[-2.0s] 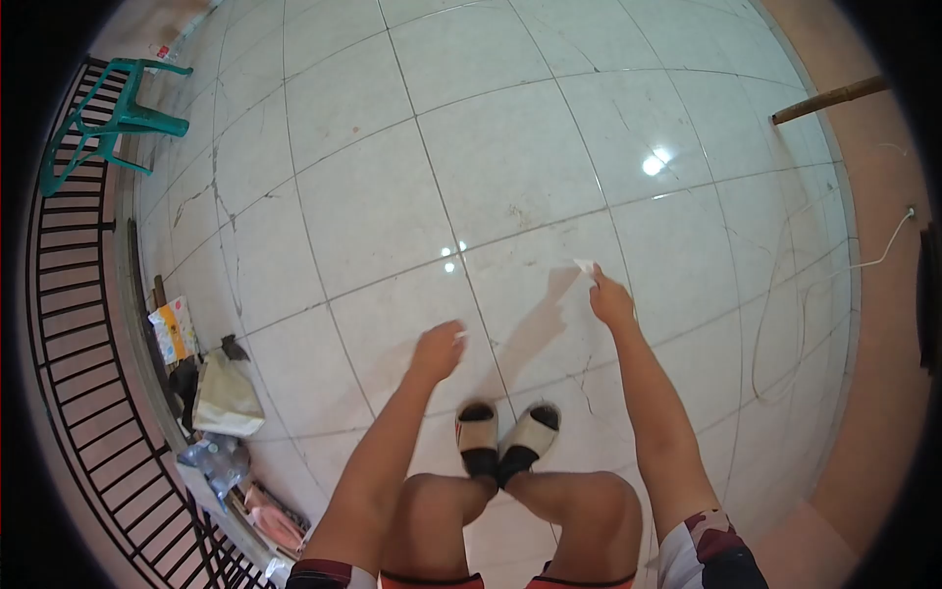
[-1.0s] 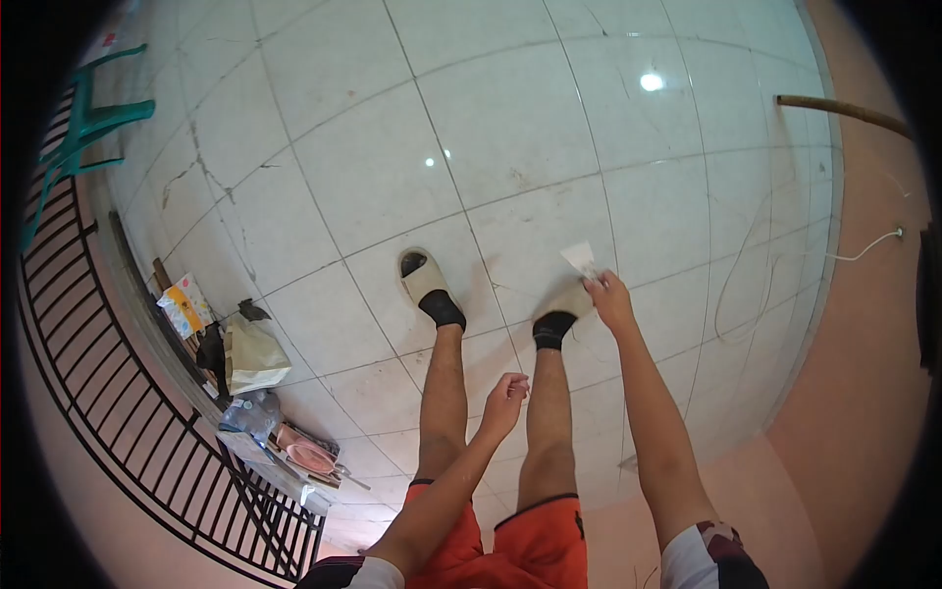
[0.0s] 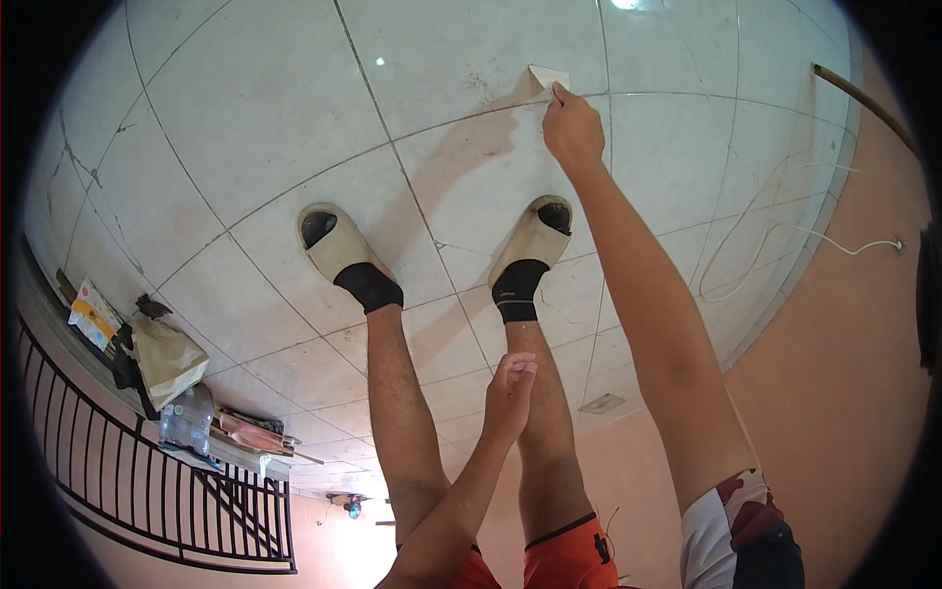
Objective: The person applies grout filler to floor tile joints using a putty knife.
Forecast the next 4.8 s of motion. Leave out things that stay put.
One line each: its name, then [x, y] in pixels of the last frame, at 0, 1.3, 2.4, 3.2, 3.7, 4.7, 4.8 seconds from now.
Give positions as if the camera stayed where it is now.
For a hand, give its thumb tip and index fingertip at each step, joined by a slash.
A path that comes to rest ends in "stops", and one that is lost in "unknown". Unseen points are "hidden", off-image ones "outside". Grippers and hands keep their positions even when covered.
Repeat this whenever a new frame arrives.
white putty knife: [552, 84] [471, 11] [237, 15] [239, 21] [235, 12] [241, 3] [241, 3]
left hand: [528, 368]/[529, 359] [522, 362]/[521, 350] [193, 224]/[207, 208] [174, 248]/[191, 212] [197, 242]/[204, 208] [201, 246]/[206, 218] [204, 253]/[207, 213]
right hand: [555, 102]/[557, 87] [483, 22]/[486, 14] [237, 30]/[243, 19] [235, 39]/[245, 23] [231, 36]/[239, 15] [236, 32]/[245, 10] [234, 34]/[245, 10]

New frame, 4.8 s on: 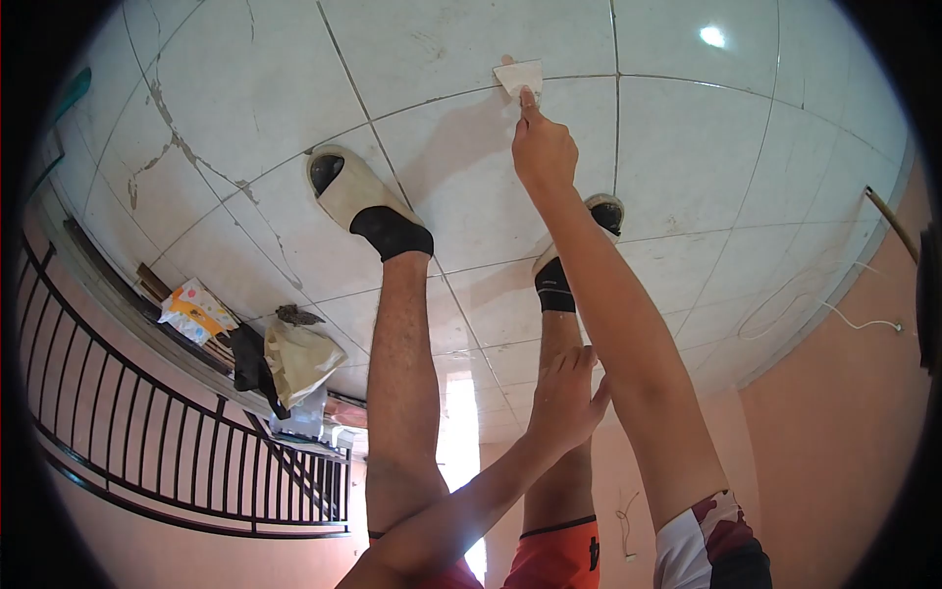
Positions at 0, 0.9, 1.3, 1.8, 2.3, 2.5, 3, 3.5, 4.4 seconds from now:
white putty knife: [523, 82] [527, 91] [521, 76] [518, 76] [505, 56] [498, 47] [515, 72] [512, 74] [589, 107]
left hand: [604, 379]/[600, 354] [597, 364]/[589, 345] [606, 358]/[599, 341] [605, 362]/[594, 342] [604, 368]/[596, 346] [604, 370]/[595, 350] [598, 365]/[586, 342] [598, 371]/[587, 334] [590, 357]/[581, 335]

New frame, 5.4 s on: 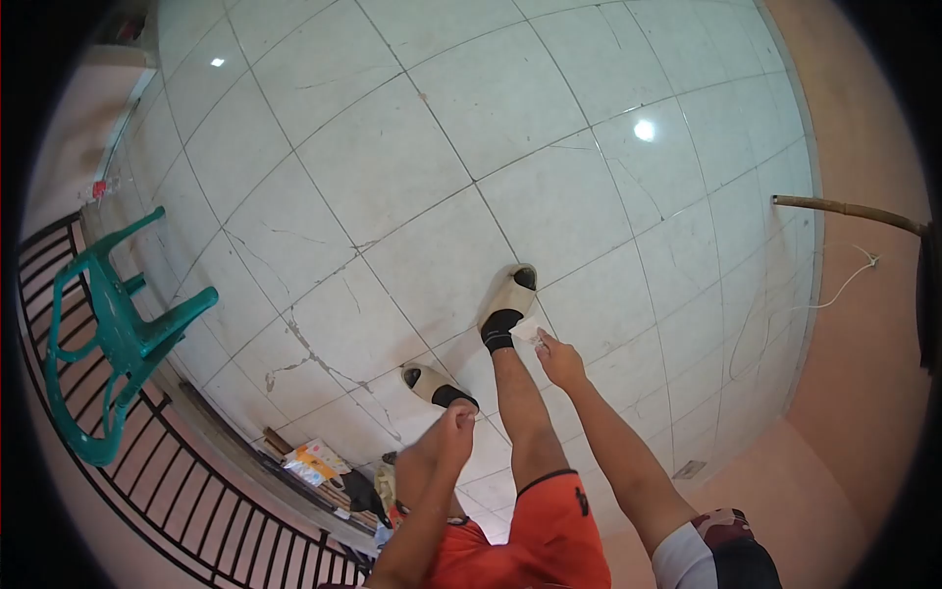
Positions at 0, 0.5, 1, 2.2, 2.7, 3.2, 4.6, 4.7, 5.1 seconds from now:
white putty knife: [531, 333] [548, 184] [530, 151] [524, 150] [492, 124] [485, 124] [438, 101] [441, 101] [448, 114]
left hand: [470, 420]/[464, 414] [531, 251]/[528, 247] [515, 252]/[507, 246] [518, 237]/[509, 231] [514, 224]/[505, 217] [521, 221]/[513, 217] [489, 186]/[483, 185] [481, 177]/[476, 178] [486, 178]/[479, 177]
right hand: [541, 350]/[544, 331] [551, 197]/[552, 183] [529, 165]/[531, 156] [524, 153]/[523, 161] [496, 137]/[495, 126] [492, 137]/[490, 128] [442, 110]/[445, 109] [445, 113]/[447, 107] [452, 122]/[453, 115]

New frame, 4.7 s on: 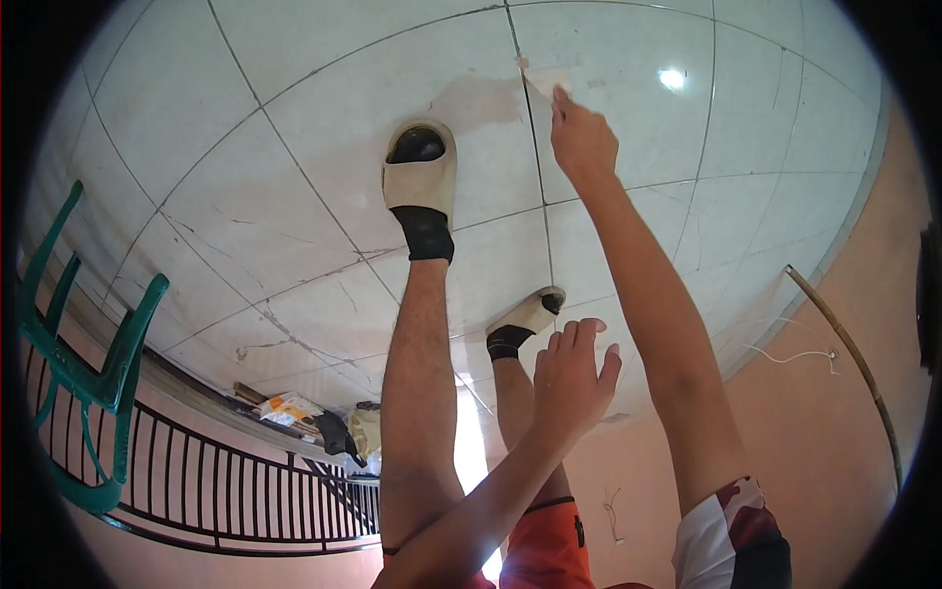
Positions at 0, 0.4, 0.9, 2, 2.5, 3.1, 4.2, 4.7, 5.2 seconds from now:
white putty knife: [553, 85] [555, 108] [547, 75] [494, 102] [484, 97] [458, 82] [524, 39] outside outside
left hand: [611, 349]/[600, 330] [616, 350]/[603, 330] [612, 350]/[600, 331] [615, 353]/[600, 323] [614, 359]/[598, 334] [594, 327]/[577, 302] [111, 90]/[142, 73] [175, 63]/[202, 47] [98, 101]/[161, 49]
right hand: [557, 114]/[558, 97] [559, 130]/[560, 111] [550, 102]/[551, 89] [509, 131]/[503, 107] [497, 117]/[492, 101] [477, 115]/[496, 92] [542, 60]/[581, 99] outside outside

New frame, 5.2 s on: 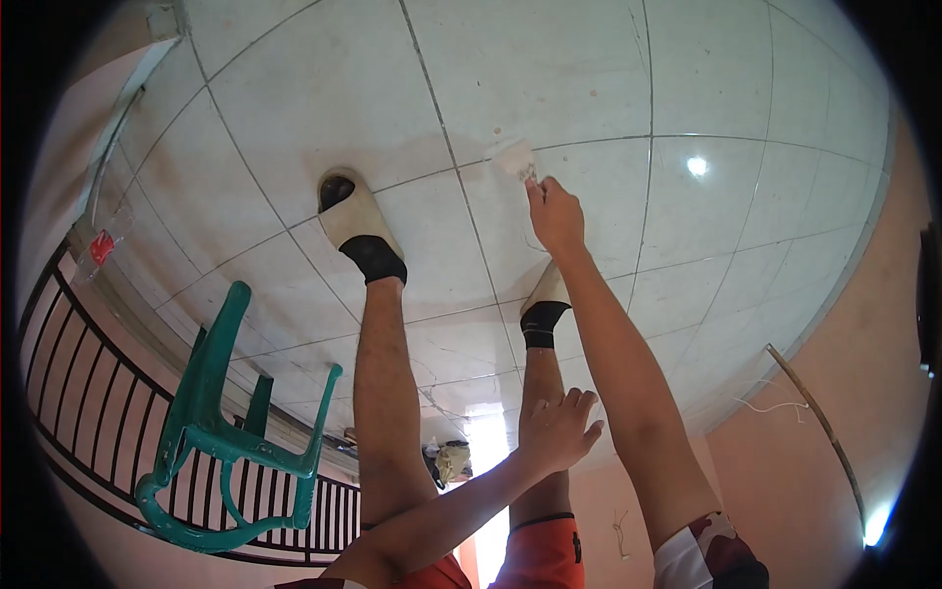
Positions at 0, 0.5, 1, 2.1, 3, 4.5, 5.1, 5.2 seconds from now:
white putty knife: [521, 165] [511, 164] [510, 149] [555, 100] [601, 142] [410, 86] [338, 59] [355, 80]
left hand: [596, 427]/[589, 396] [588, 424]/[584, 395] [577, 421]/[572, 392] [582, 402]/[571, 377] [578, 394]/[570, 374] [564, 347]/[549, 317] [460, 332]/[451, 303] [466, 337]/[457, 307]
right hand: [530, 184]/[540, 196] [513, 184]/[521, 193] [514, 169]/[520, 180] [558, 117]/[562, 137] [608, 156]/[602, 177] [416, 91]/[443, 94] [343, 69]/[369, 79] [360, 92]/[384, 100]

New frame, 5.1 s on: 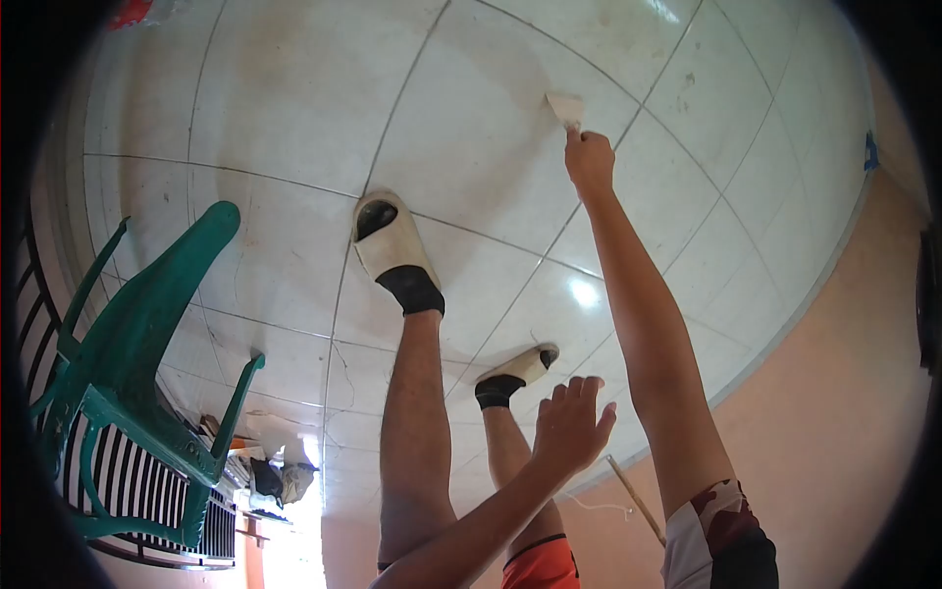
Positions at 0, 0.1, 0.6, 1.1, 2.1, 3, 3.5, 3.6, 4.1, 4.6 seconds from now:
white putty knife: [568, 115] [560, 141] [551, 150] [536, 77] outside outside outside outside outside outside
left hand: [609, 407]/[596, 385] [614, 412]/[601, 389] [616, 407]/[604, 385] [617, 399]/[604, 377] [677, 302]/[655, 281] [661, 267]/[635, 246] [674, 260]/[649, 238] [672, 257]/[648, 238] [656, 246]/[631, 232] [656, 243]/[631, 229]
right hand: [568, 129]/[569, 152] [559, 156]/[562, 177] [556, 161]/[560, 184] [537, 89]/[549, 108] [533, 8]/[532, 14] outside outside/[545, 10] outside outside outside

